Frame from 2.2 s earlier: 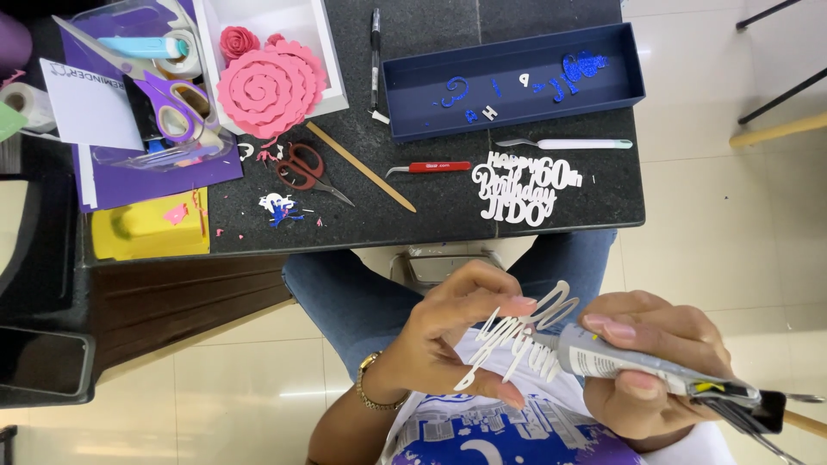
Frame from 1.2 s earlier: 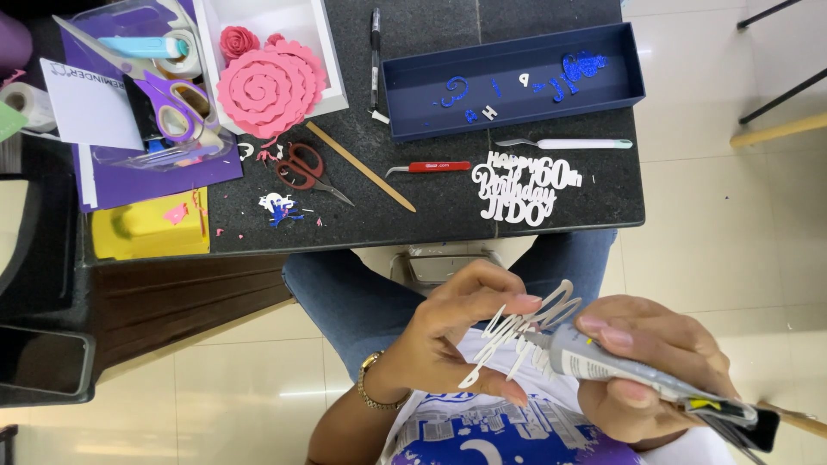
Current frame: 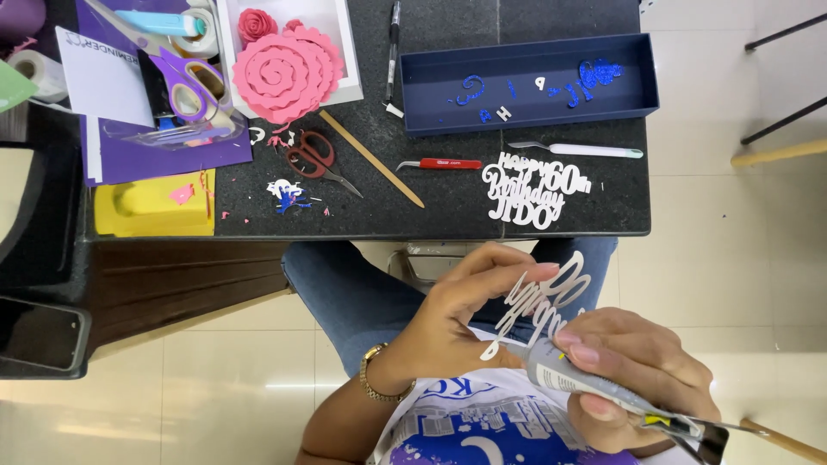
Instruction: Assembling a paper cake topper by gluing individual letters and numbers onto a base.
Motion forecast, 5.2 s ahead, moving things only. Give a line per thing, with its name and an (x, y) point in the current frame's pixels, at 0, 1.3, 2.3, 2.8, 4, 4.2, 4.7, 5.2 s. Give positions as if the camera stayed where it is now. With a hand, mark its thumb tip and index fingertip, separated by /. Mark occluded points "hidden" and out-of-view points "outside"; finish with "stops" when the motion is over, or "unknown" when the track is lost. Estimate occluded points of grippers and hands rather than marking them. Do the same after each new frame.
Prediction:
blue glitter lettering cutout with white back: (536, 306) (534, 306) (542, 316) (543, 315) (541, 318) stops
glue tube with binder clip: (601, 386) (599, 389) (625, 372) (638, 352) (630, 360) (631, 353) (637, 354) (632, 343)
left hand: (523, 363)/(547, 268) (521, 357)/(552, 268) (541, 383)/(562, 281) (541, 385)/(561, 280) (539, 387)/(559, 282) (538, 387)/(556, 283) stops
right hand: (587, 391)/(581, 351) (579, 394)/(574, 351) (623, 376)/(615, 338) (651, 369)/(636, 321) (634, 364)/(628, 324) (639, 363)/(633, 324) (642, 364)/(638, 320) (633, 353)/(634, 313)

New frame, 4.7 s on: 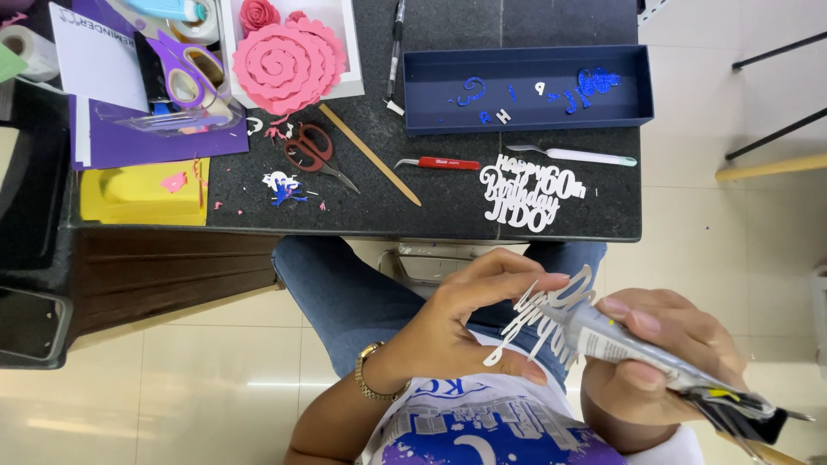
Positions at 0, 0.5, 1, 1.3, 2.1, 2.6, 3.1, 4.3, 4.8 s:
blue glitter lettering cutout with white back: (543, 318) (542, 320) (534, 319) (520, 315) (277, 314) (341, 312) (422, 332) (493, 345) (494, 350)
glue tube with binder clip: (636, 353) (632, 342) (628, 340) (608, 334) (349, 158) (338, 157) stops
left hand: (540, 382)/(561, 280) (538, 384)/(556, 283) (533, 381)/(544, 278) (520, 377)/(537, 277) (278, 360)/(265, 280) (299, 360)/(341, 261) (378, 394)/(425, 276) (458, 404)/(488, 308) (461, 397)/(500, 314)
right hand: (641, 362)/(637, 320) (633, 352)/(634, 313) (619, 345)/(624, 309) (592, 338)/(604, 316) (327, 153)/(349, 143) (422, 277)/(437, 296) (478, 371)/(460, 254) (496, 325)/(457, 386) (550, 330)/(470, 367)

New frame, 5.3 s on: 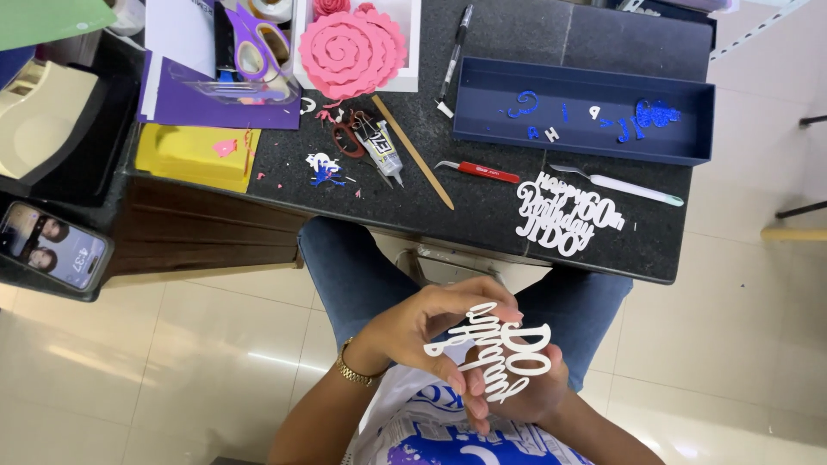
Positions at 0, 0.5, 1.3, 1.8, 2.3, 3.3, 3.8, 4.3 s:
blue glitter lettering cutout with white back: (499, 351) (537, 333) (788, 340) (799, 332) (615, 252) (601, 236) (588, 231) (585, 229)
white Happy 60th Birthday topper base: (565, 213) (565, 213) (197, 236) (608, 266) (575, 228) (593, 215) stops
left hand: (459, 388)/(513, 318) (450, 358)/(517, 253) (408, 238)/(404, 263) (578, 264)/(602, 267) (539, 225)/(559, 208) (555, 204)/(576, 185) (563, 222)/(573, 206) (567, 225)/(576, 211)
right hand: (556, 347)/(475, 381) (582, 357)/(519, 328) (815, 383)/(761, 325) (807, 369)/(795, 323) (605, 282)/(626, 250) (592, 262)/(608, 241) (585, 261)/(595, 239) (581, 262)/(591, 238)

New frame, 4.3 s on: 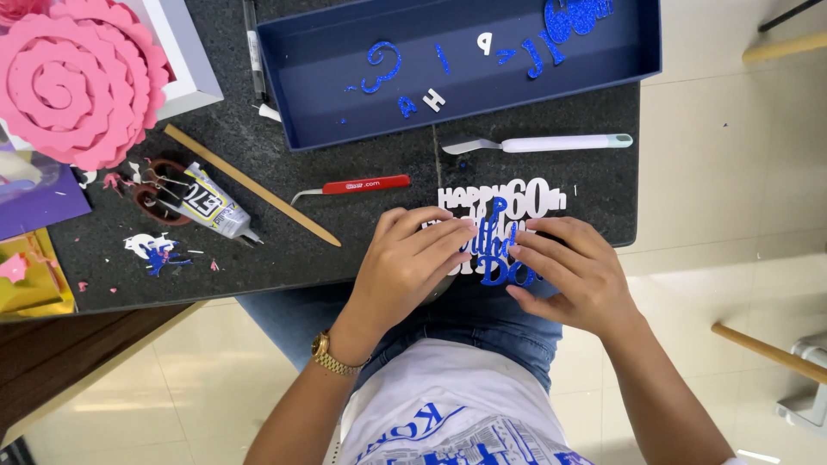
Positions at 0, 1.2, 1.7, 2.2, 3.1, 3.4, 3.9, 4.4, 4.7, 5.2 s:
blue glitter lettering cutout with white back: (496, 245) (492, 235) (490, 234) (490, 234) (488, 234) (487, 235) (486, 234) (483, 234) stops
white Happy 60th Birthday topper base: (492, 227) (495, 224) (492, 223) (491, 224) (489, 224) (488, 225) (484, 223) (480, 225) (475, 224) (471, 231)
left hand: (469, 252)/(475, 232) (465, 245)/(468, 237) (463, 243)/(466, 235) (461, 243)/(465, 235) (460, 247)/(462, 222) (454, 253)/(459, 238) (453, 254)/(455, 239) (451, 252)/(452, 237) stops
right hand: (503, 282)/(507, 251) (499, 265)/(496, 239) (498, 265)/(497, 240) (498, 265)/(496, 240) (497, 266)/(495, 238) (496, 265)/(495, 239) (495, 264)/(493, 240) (471, 272)/(466, 239) (462, 271)/(456, 238) (497, 263)/(492, 232)

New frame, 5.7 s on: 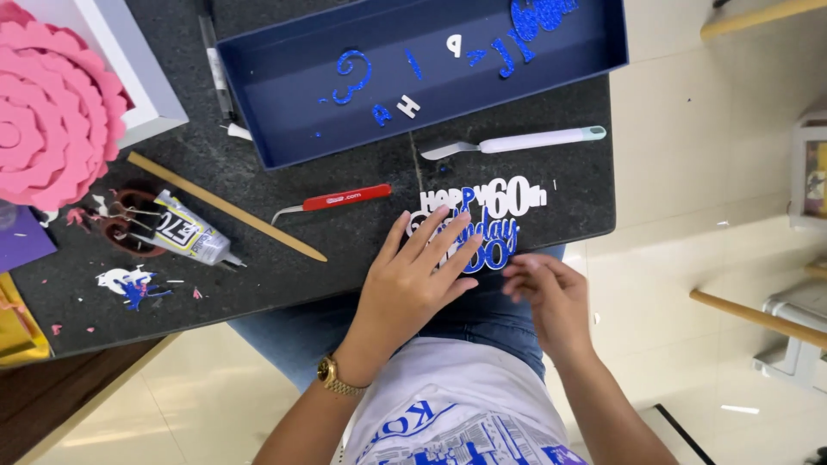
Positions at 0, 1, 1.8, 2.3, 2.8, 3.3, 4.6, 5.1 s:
blue glitter lettering cutout with white back: (483, 238) (495, 340) (506, 427) (474, 417) (469, 419) (464, 408) (465, 362) (467, 360)
white Happy 60th Birthday topper base: (474, 221) (492, 321) (500, 390) (471, 379) (467, 385) (463, 375) (463, 350) (459, 354)
left hand: (478, 270)/(479, 234) (491, 342)/(472, 324) (499, 420)/(490, 416) (470, 423)/(459, 407) (466, 441)/(450, 418) (465, 435)/(445, 408) (457, 442)/(431, 414) (452, 463)/(423, 414)
right hand: (530, 260)/(515, 259) (516, 337)/(512, 324) (517, 397)/(514, 386) (518, 419)/(506, 379) (502, 419)/(499, 410) (534, 403)/(518, 380) (487, 419)/(483, 421) (477, 430)/(472, 422)

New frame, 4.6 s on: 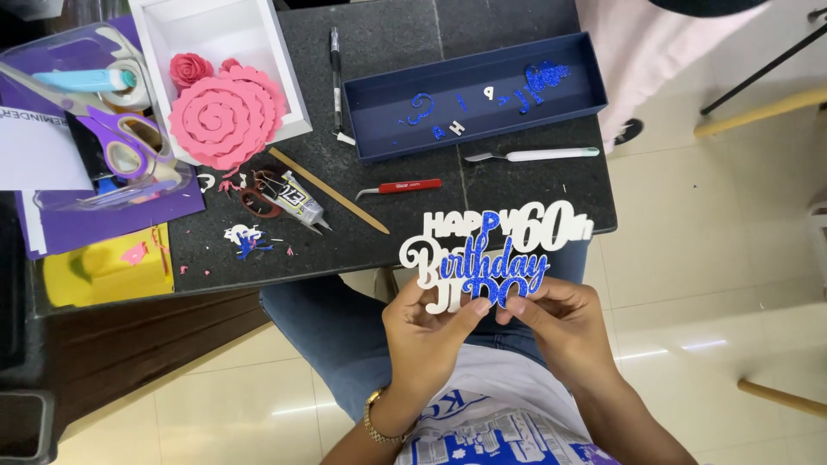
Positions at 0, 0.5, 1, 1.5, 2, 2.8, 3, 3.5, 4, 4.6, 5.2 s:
blue glitter lettering cutout with white back: (492, 266) (493, 265) (497, 265) (487, 260) (485, 214) stops
white Happy 60th Birthday topper base: (491, 254) (488, 253) (493, 253) (487, 249) (483, 203) stops
red curved tweezers: (402, 187) (402, 187) (402, 187) (402, 187) (402, 187) (402, 187) (402, 187) (395, 179) (480, 239) (499, 331) (497, 338)
tiny blue glitter letter piece: (402, 121) (402, 121) (402, 121) (402, 121) (402, 121) (403, 112) (403, 109) (403, 102) (382, 218) (414, 338) (419, 338)
left hand: (487, 301)/(468, 280) (483, 304)/(463, 274) (481, 288)/(451, 243) (473, 281)/(441, 235) (403, 225)/(398, 236) (387, 106)/(389, 117) (377, 108)/(385, 117) (399, 103)/(396, 103) (382, 208)/(383, 215) (420, 346)/(415, 338) (416, 363)/(411, 349)
right hand: (509, 303)/(506, 306) (502, 308)/(497, 304) (501, 306)/(500, 306) (495, 297)/(493, 302) (502, 253)/(509, 270) (565, 197)/(559, 193) (529, 195)/(525, 190) (406, 175)/(406, 164) (491, 234)/(474, 212) (508, 319)/(513, 334) (509, 326)/(508, 343)

